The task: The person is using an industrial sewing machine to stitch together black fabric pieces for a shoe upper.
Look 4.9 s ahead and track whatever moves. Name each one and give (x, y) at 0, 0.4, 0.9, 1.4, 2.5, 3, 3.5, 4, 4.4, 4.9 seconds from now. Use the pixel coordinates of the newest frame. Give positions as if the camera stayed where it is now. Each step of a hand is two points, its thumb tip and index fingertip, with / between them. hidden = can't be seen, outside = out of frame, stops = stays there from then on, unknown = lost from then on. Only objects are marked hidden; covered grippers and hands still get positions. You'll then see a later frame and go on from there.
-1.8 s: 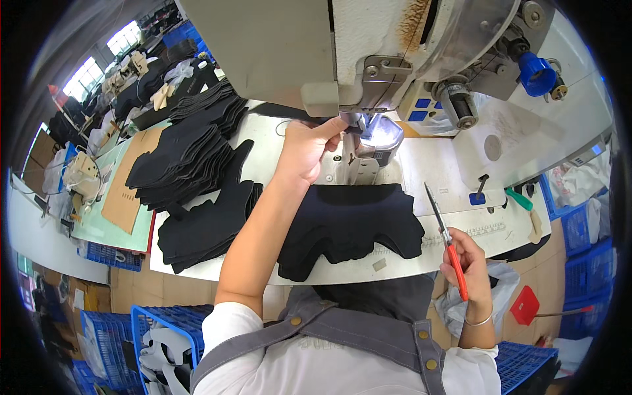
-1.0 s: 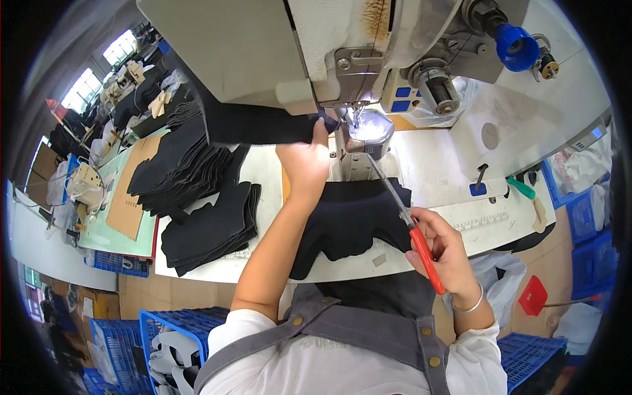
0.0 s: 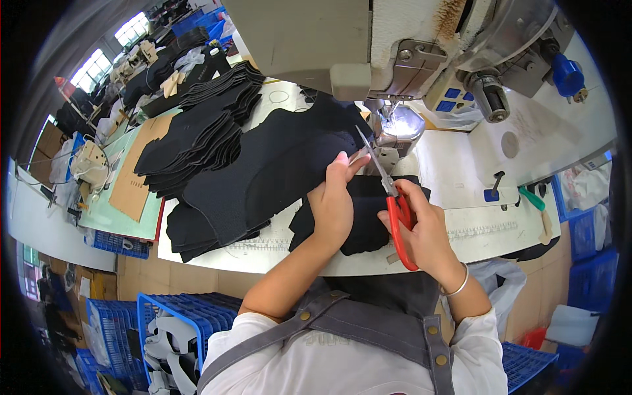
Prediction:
red-handled scissors: (392, 197) (453, 211) (481, 202) stops
black fabric shoe upper piece: (272, 168) (267, 181) (304, 120) (334, 119) (388, 128) stops
left hand: (340, 155)/(352, 155) (317, 181)/(346, 172) (339, 126)/(360, 136) (374, 130)/(375, 144) (369, 121)/(372, 146) (367, 122)/(367, 148) (364, 117)/(368, 141) (365, 111)/(369, 139) (365, 109)/(370, 132) (364, 119)/(370, 128)
right hand: (386, 217)/(398, 186) (450, 226)/(463, 207) (458, 194)/(464, 170) (420, 162)/(414, 138) (420, 158)/(413, 135) (424, 155)/(414, 133) (423, 153)/(413, 127) (426, 149)/(414, 122) (427, 147)/(411, 118) (424, 150)/(417, 125)

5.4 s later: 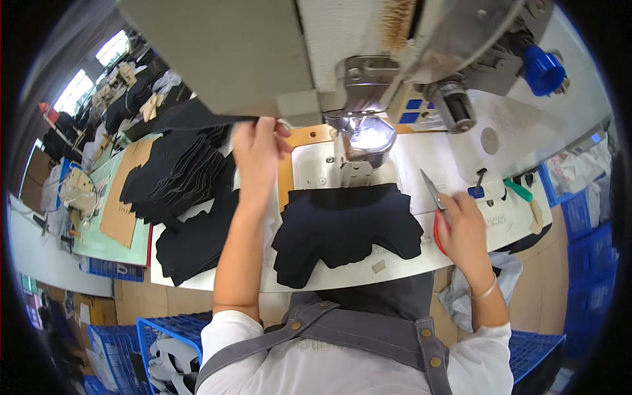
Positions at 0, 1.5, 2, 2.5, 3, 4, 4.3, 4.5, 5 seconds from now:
red-handled scissors: (441, 208) (395, 257) (454, 208) (461, 208) stops
black fabric shoe upper piece: (197, 116) (262, 225) (286, 80) hidden hidden hidden hidden hidden hidden
black fabric shoe upper piece: (346, 225) (346, 225) (346, 225) (346, 225) (371, 217) (344, 191) (345, 191) (342, 188) (338, 190)
left hand: (271, 116)/(283, 129) (307, 276)/(308, 269) (223, 245)/(238, 253) (293, 234)/(293, 239) (375, 230)/(378, 189) (353, 141)/(352, 149) (354, 142)/(350, 149) (352, 139)/(348, 145) (333, 167)/(342, 147)
right hand: (445, 221)/(446, 196) (412, 252)/(402, 228) (456, 215)/(462, 196) (396, 217)/(401, 181) (397, 214)/(401, 183) (392, 149)/(382, 136) (393, 149)/(384, 137) (391, 146)/(390, 139) (397, 145)/(397, 134)

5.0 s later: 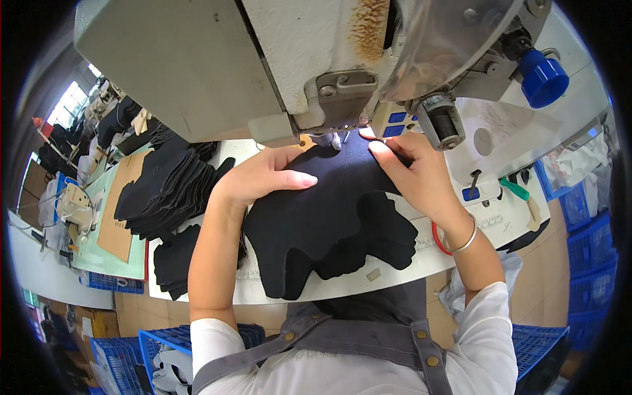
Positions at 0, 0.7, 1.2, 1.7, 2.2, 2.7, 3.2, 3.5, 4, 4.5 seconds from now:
black fabric shoe upper piece: (324, 202) (340, 207) (349, 193) (352, 174) (355, 161) (359, 154) (354, 142) stops
left hand: (315, 182)/(325, 159) (333, 167)/(340, 163) (329, 202)/(332, 202) (323, 172)/(328, 176) (320, 152)/(328, 154) (323, 154)/(328, 151) (319, 142)/(326, 151) (317, 130)/(325, 148) (316, 128)/(323, 146) (317, 133)/(323, 149)
right hand: (380, 154)/(381, 142) (400, 222)/(397, 190) (386, 251)/(378, 214) (391, 210)/(378, 180) (394, 163)/(381, 147) (401, 129)/(392, 125) (390, 96)/(385, 96) (379, 77)/(375, 77) (382, 83)/(377, 82) (389, 88)/(382, 87)

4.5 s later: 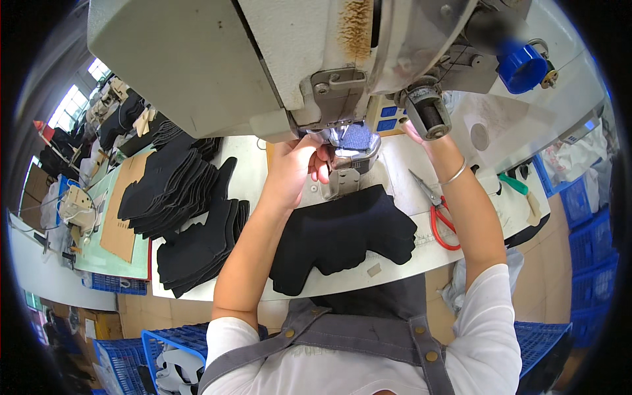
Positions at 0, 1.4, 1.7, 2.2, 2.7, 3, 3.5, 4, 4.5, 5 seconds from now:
black fabric shoe upper piece: (341, 232) (323, 212) (328, 208) (324, 200) (326, 198) (328, 200) (325, 201) (348, 203) (349, 187) (354, 169)
left hand: (317, 131)/(323, 146) (208, 250)/(231, 263) (330, 166)/(318, 174) (335, 154)/(334, 161) (332, 150)/(334, 153) (332, 159)/(333, 158) (322, 173)/(329, 156) (332, 157)/(338, 152) (329, 192)/(335, 194) (325, 157)/(333, 155)
right hand: (386, 87)/(379, 86) (383, 189)/(381, 151) (370, 158)/(361, 147) (365, 148)/(361, 144) (366, 147)/(364, 142) (368, 148)/(367, 141) (391, 163)/(394, 139) (378, 254)/(375, 206) (384, 238)/(376, 200) (388, 185)/(374, 158)

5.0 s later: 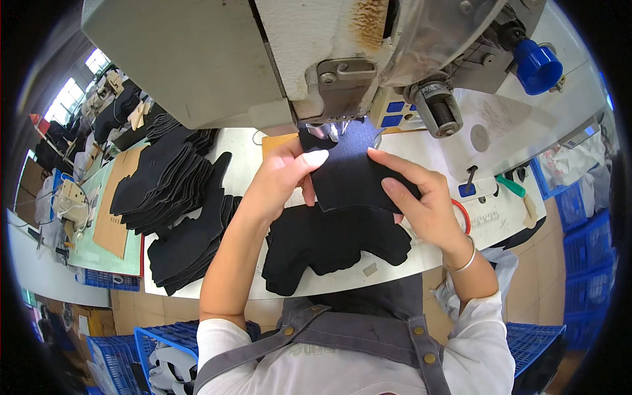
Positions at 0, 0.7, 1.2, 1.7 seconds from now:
black fabric shoe upper piece: (354, 166) (362, 150) (354, 140) (352, 130)
left hand: (323, 153)/(331, 152) (329, 149)/(329, 156) (318, 139)/(323, 146) (316, 123)/(321, 148)
right hand: (387, 184)/(373, 155) (400, 124)/(389, 120) (395, 104)/(386, 103) (400, 93)/(390, 86)

